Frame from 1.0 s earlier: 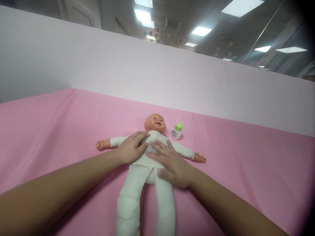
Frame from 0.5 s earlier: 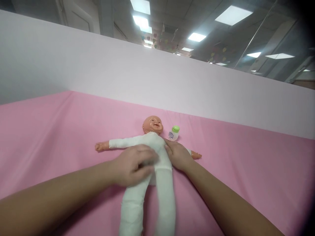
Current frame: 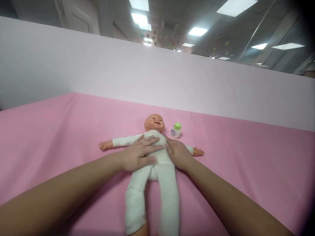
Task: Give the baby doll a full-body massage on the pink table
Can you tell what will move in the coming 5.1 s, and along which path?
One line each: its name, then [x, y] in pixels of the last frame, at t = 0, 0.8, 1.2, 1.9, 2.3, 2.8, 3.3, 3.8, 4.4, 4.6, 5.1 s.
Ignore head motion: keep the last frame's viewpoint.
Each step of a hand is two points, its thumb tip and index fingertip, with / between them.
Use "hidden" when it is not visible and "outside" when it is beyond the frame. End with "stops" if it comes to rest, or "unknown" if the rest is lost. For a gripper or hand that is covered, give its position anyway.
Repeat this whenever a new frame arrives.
left hand: [157, 162]/[164, 147] [146, 140]/[151, 135] [147, 140]/[149, 135] [164, 205]/[180, 177] [149, 141]/[152, 133] [147, 138]/[149, 138] [149, 139]/[150, 137] [156, 155]/[164, 149] [153, 146]/[157, 135] [148, 137]/[150, 132] [147, 138]/[150, 133]
right hand: [167, 145]/[162, 141] [151, 208]/[137, 172] [159, 155]/[155, 140] [167, 145]/[161, 136] [165, 144]/[160, 138] [151, 218]/[134, 188] [157, 157]/[153, 140] [172, 146]/[163, 140] [170, 144]/[162, 140] [170, 144]/[164, 137] [150, 194]/[138, 175]

